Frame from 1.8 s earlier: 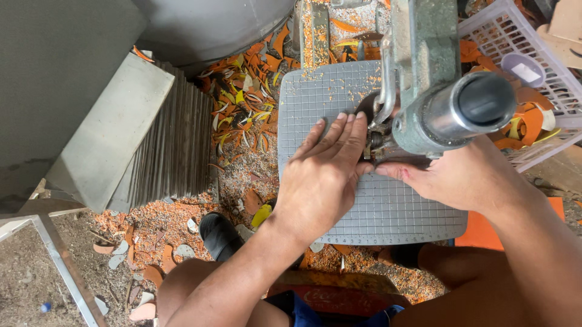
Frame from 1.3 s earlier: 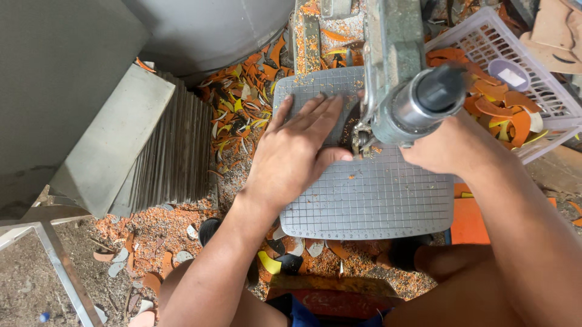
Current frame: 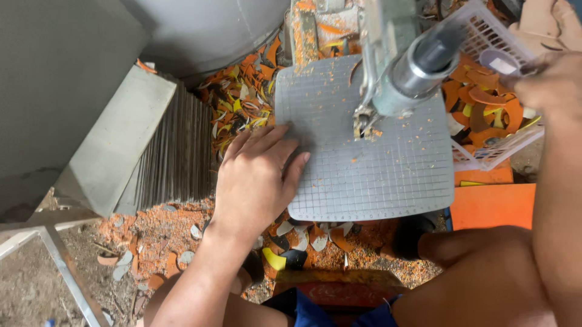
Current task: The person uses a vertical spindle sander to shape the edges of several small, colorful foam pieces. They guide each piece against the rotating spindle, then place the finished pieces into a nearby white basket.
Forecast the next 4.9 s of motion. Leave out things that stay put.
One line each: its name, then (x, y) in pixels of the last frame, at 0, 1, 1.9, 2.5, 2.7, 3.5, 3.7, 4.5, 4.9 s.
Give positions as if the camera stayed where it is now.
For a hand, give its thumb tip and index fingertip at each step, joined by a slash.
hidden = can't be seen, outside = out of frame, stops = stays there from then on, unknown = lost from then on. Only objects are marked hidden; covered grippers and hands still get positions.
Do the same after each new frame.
white curved foam piece: hidden hidden (374, 183) (358, 170) (361, 170) (367, 162) (367, 161) stops
left hand: (303, 157)/(294, 143) (269, 211)/(256, 192) (278, 202)/(267, 184) (337, 217)/(327, 200) (348, 206)/(341, 174) (346, 184)/(352, 161) (345, 182)/(351, 161) (339, 176)/(346, 156) (340, 169)/(346, 151)
right hand: (497, 74)/(506, 67) (310, 243)/(316, 233) (401, 227)/(393, 193) (383, 202)/(380, 178) (385, 207)/(386, 184) (389, 198)/(382, 174) (388, 199)/(382, 175) (381, 192)/(383, 177) (379, 188)/(381, 172)

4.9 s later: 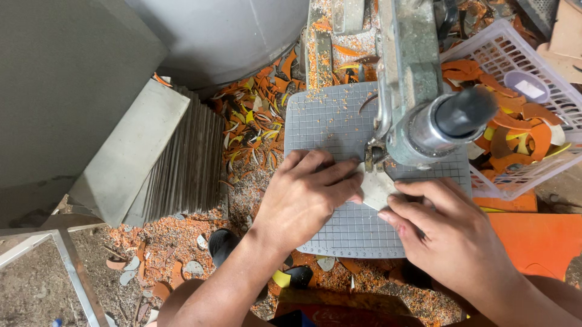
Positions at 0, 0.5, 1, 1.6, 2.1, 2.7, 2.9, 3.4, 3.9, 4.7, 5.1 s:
white curved foam piece: (376, 187) (372, 185) (368, 178) (363, 174) (360, 168) (364, 168) (365, 166) (364, 159) (365, 153) (367, 141) (370, 137)
left hand: (348, 197)/(355, 180) (347, 193)/(353, 172) (346, 184)/(350, 163) (344, 178)/(346, 156) (342, 175)/(340, 149) (390, 206)/(355, 183) (387, 205)/(355, 180) (384, 200)/(353, 172) (377, 198)/(354, 169) (373, 192)/(354, 161) (367, 186)/(356, 155)
right hand: (388, 219)/(390, 203) (385, 216)/(384, 198) (374, 209)/(378, 192) (367, 204)/(374, 190) (366, 204)/(373, 189) (399, 202)/(399, 175) (398, 201)/(398, 175) (396, 197)/(399, 176) (391, 195)/(403, 178) (385, 187)/(404, 177) (380, 186)/(400, 176)

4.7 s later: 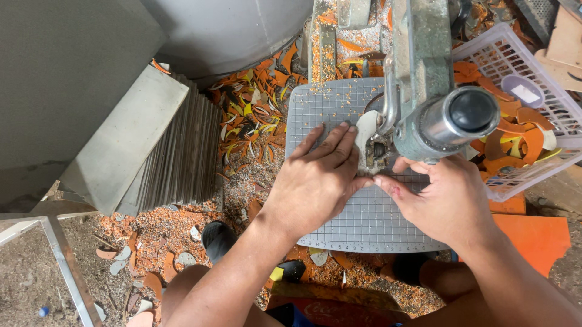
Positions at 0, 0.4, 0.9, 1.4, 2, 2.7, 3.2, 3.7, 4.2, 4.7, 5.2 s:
white curved foam piece: (366, 134) (368, 130) (366, 126) (369, 126) (370, 106) (365, 92) (420, 105) (461, 114) (492, 120) hidden hidden
left hand: (369, 184)/(352, 153) (364, 179)/(354, 147) (355, 175)/(355, 152) (349, 173)/(358, 150) (347, 132)/(355, 118) (326, 147)/(323, 137) (320, 161)/(314, 153) (328, 169)/(321, 163) (329, 166)/(330, 145) (304, 131)/(281, 110) (253, 201)/(236, 182)
right hand: (381, 181)/(400, 171) (376, 180)/(397, 170) (401, 158)/(399, 149) (404, 146)/(406, 127) (412, 148)/(416, 135) (392, 107)/(397, 77) (429, 58)/(432, 60) (433, 42)/(428, 33) (523, 130)/(538, 130) (431, 186)/(443, 187) (321, 251)/(330, 254)

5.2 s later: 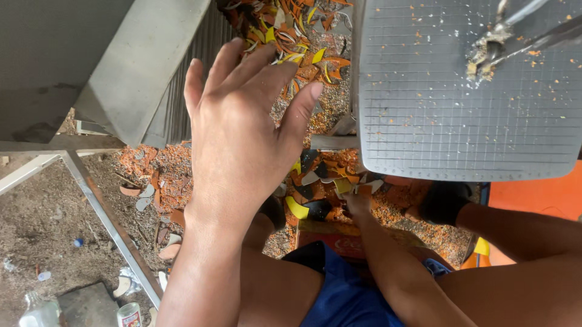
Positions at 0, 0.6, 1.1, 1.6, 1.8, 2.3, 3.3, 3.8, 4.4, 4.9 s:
off-white marked foam piece: hidden (382, 228) (458, 118) (451, 115) (441, 126) (443, 99) (445, 95) (444, 95) (440, 88) (434, 82)
left hand: (316, 89)/(293, 66) (311, 89)/(288, 66) (365, 118)/(352, 95) (429, 145)/(429, 105) (419, 114)/(414, 82) (438, 111)/(441, 84) (428, 97)/(443, 71) (431, 91)/(440, 68) (422, 79)/(438, 55) (429, 74)/(428, 39)
right hand: (342, 190)/(350, 194) (411, 237)/(380, 204) (509, 148)/(510, 115) (471, 153)/(486, 115) (488, 142)/(488, 123) (474, 141)/(474, 121) (476, 134)/(478, 114) (472, 130)/(473, 108) (457, 120)/(467, 98) (460, 126)/(466, 99)

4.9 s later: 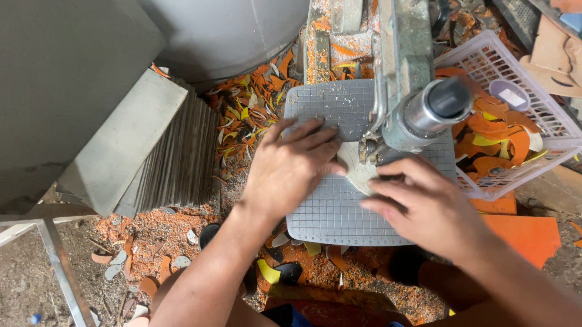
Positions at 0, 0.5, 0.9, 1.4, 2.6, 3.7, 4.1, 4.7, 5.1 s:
off-white marked foam piece: (357, 168) (360, 168) (360, 164) (359, 161) (359, 149) (363, 140) (364, 137) (361, 131) (362, 125)
left hand: (341, 169)/(338, 144) (385, 204)/(344, 175) (381, 199)/(344, 172) (377, 196)/(343, 159) (365, 189)/(343, 151) (359, 180)/(348, 141) (356, 179)/(349, 141) (355, 177)/(348, 149) (353, 169)/(350, 152)
right hand: (374, 207)/(373, 187) (389, 201)/(401, 163) (387, 199)/(397, 153) (388, 198)/(392, 162) (378, 188)/(392, 170) (374, 181)/(396, 167) (370, 179)/(395, 161) (391, 161)/(405, 144) (398, 135)/(394, 120)

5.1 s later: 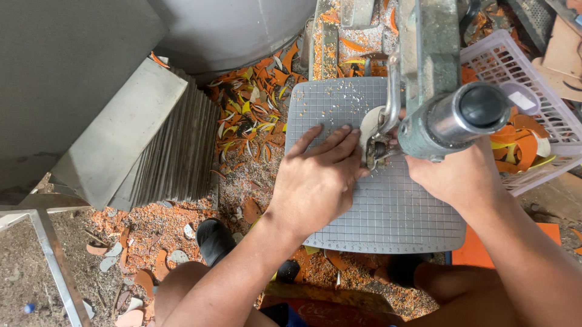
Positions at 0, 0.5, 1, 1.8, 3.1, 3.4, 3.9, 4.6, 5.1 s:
off-white marked foam piece: (368, 128) (369, 125) (373, 117) (322, 167) hidden hidden hidden (476, 146) (476, 146)
yellow foam piece: (312, 250) (312, 250) (312, 250) (312, 250) hidden hidden (348, 289) (404, 198) (393, 201)
left hand: (360, 174)/(357, 157) (356, 168)/(355, 151) (346, 152)/(370, 126) (282, 187)/(290, 165) (323, 225)/(327, 199) (328, 227)/(330, 200) (327, 233)/(331, 201) (327, 215)/(330, 188) (325, 206)/(329, 202)
right hand: (407, 140)/(403, 124) (405, 141)/(402, 117) (396, 144)/(379, 115) (447, 111)/(457, 95) (412, 208)/(417, 203) (328, 222)/(332, 217) (343, 277)/(341, 274) (431, 202)/(420, 182) (429, 210)/(422, 191)

